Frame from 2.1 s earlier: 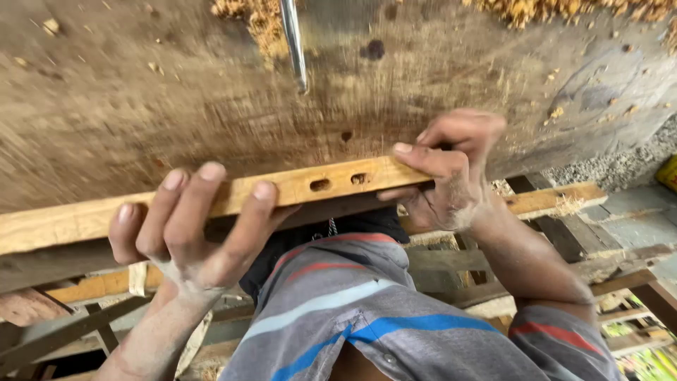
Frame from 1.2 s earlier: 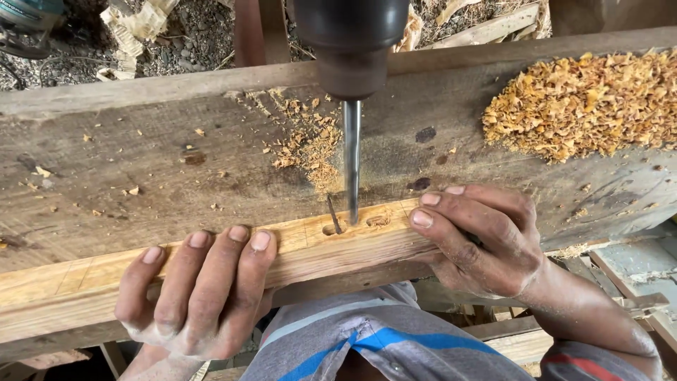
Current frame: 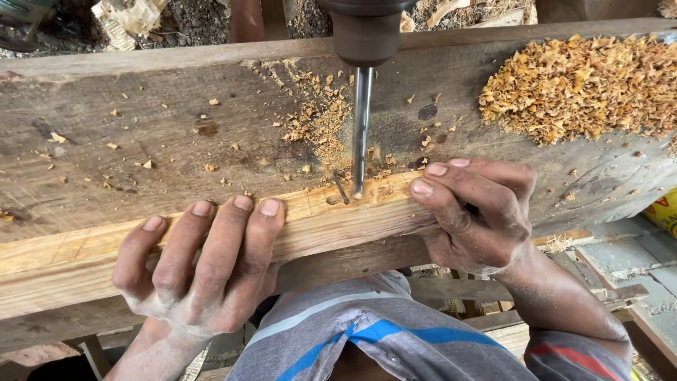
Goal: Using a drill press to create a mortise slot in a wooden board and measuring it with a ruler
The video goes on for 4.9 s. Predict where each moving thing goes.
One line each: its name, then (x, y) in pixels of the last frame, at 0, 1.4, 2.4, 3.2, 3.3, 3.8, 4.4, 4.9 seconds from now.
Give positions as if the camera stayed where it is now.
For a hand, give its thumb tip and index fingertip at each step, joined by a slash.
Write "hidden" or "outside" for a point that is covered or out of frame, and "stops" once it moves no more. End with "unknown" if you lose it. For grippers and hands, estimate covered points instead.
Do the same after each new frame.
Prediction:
pale wooden board with mortise slot: (217, 241) (217, 232) (231, 228) (231, 219) (233, 218) (228, 221) (231, 218) (238, 213)
left hand: (262, 213)/(270, 203) (269, 217)/(266, 195) (277, 207)/(281, 197) (272, 205)/(287, 180) (275, 202)/(286, 180) (264, 208)/(276, 186) (278, 206)/(281, 178) (305, 195)/(306, 177)
right hand: (427, 201)/(415, 187) (438, 197)/(427, 175) (426, 186)/(431, 175) (463, 179)/(436, 164) (453, 177)/(434, 164) (436, 184)/(428, 170) (444, 175)/(431, 165) (446, 167)/(449, 162)

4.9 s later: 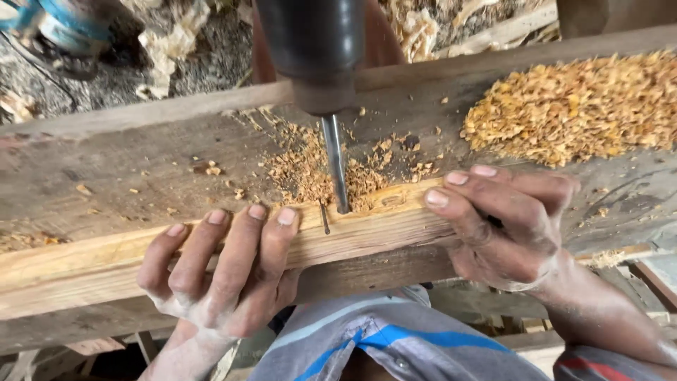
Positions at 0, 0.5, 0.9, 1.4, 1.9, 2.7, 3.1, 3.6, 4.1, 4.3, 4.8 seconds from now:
pale wooden board with mortise slot: (224, 246) (218, 251) (225, 252) (226, 251) (221, 250) (224, 256) (216, 282) (253, 329) (264, 337) (264, 339) (256, 334)
left hand: (287, 228)/(288, 211) (268, 240)/(275, 213) (285, 238)/(289, 213) (289, 229)/(290, 212) (270, 239)/(275, 214) (279, 226)/(282, 217) (313, 300)/(268, 240) (293, 338)/(305, 334) (417, 363)/(401, 340) (359, 339)/(357, 339) (305, 332)/(306, 319)
right hand: (433, 196)/(433, 193) (441, 200)/(413, 196) (439, 186)/(434, 190) (449, 200)/(434, 195) (417, 203)/(446, 194) (429, 207)/(435, 217) (440, 223)/(411, 215) (409, 335)/(405, 326) (416, 341)/(404, 332) (414, 327)/(410, 324) (392, 320)/(426, 304)

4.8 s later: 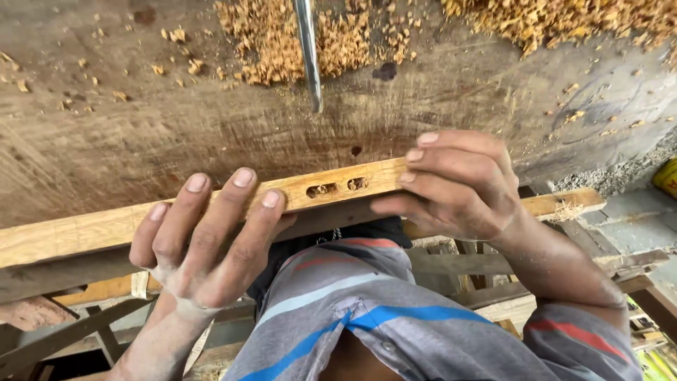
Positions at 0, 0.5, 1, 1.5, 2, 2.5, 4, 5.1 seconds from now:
pale wooden board with mortise slot: (217, 214) (174, 139) (170, 118) (160, 118) (165, 112) (163, 111) (146, 108) (183, 108)
left hand: (274, 212)/(274, 196) (228, 137)/(235, 120) (231, 115)/(231, 102) (226, 110)/(228, 93) (223, 115)/(235, 93) (223, 110)/(234, 88) (207, 98)/(213, 67) (237, 111)/(244, 89)
right hand: (370, 209)/(405, 173) (384, 137)/(386, 96) (413, 92)/(393, 78) (401, 84)/(391, 70) (415, 83)/(393, 66) (413, 79)/(393, 62) (411, 55)/(388, 47) (391, 114)/(396, 74)

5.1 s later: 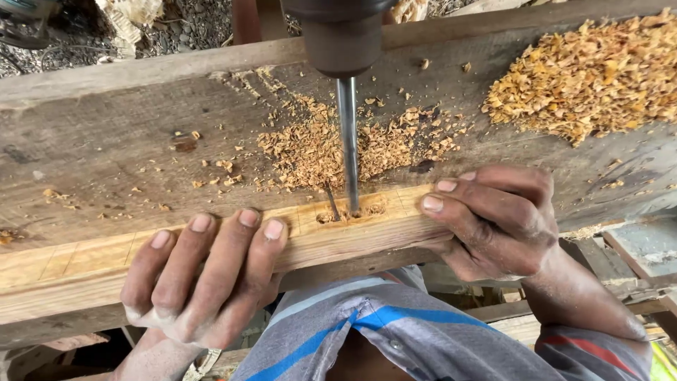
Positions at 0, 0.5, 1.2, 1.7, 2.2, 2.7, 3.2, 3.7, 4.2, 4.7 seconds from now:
pale wooden board with mortise slot: (220, 252) (214, 251) (214, 246) (214, 257) (205, 250) (198, 252) (207, 242) (205, 244) (206, 244) (190, 252)
left hand: (271, 245)/(278, 223) (274, 232)/(279, 217) (273, 226)/(275, 212) (269, 238)/(273, 226) (258, 234)/(263, 218) (254, 246)/(260, 212) (261, 238)/(266, 208) (270, 230)/(267, 207) (261, 228)/(261, 210) (238, 235)/(245, 216)
right hand: (424, 238)/(431, 202) (452, 198)/(439, 190) (433, 215)/(447, 180) (423, 243)/(428, 201) (417, 231)/(425, 189) (411, 225)/(435, 183) (444, 183)/(436, 181) (438, 194)/(444, 178) (420, 235)/(437, 178) (404, 234)/(415, 183)

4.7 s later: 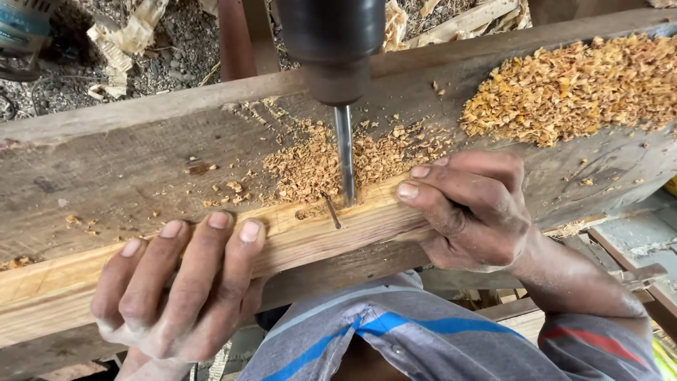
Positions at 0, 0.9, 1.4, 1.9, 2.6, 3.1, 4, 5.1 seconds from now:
pale wooden board with mortise slot: (206, 260) (241, 249) (222, 263) (239, 258) (204, 272) (229, 268) (202, 308) (248, 360)
left hand: (247, 243)/(253, 225) (298, 230)/(304, 208) (254, 256)/(269, 228) (285, 228)/(277, 219) (237, 259)/(232, 238) (293, 258)/(290, 225) (238, 359)/(258, 293) (347, 347)/(306, 325)
right hand: (399, 232)/(405, 186) (471, 182)/(458, 171) (427, 204)/(419, 183) (428, 189)/(438, 180) (392, 195)/(395, 188) (436, 179)/(446, 179) (456, 222)/(438, 205) (451, 283)/(446, 267)

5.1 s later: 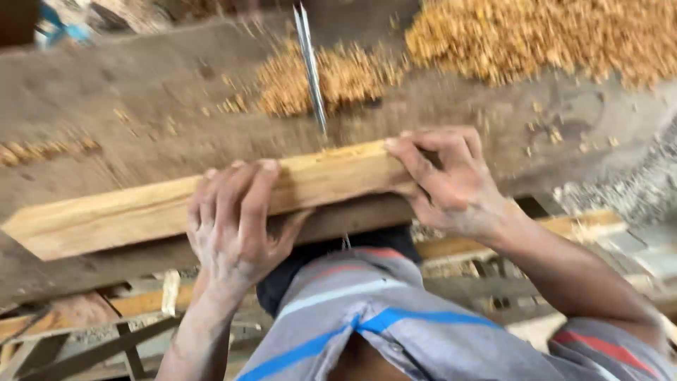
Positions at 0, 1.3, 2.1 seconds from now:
pale wooden board with mortise slot: (224, 197) (221, 339) (245, 339)
left hand: (309, 206)/(271, 167) (131, 330)/(61, 364) (145, 325)/outside
right hand: (406, 171)/(393, 142) (384, 324)/(402, 352) (402, 313)/(414, 351)

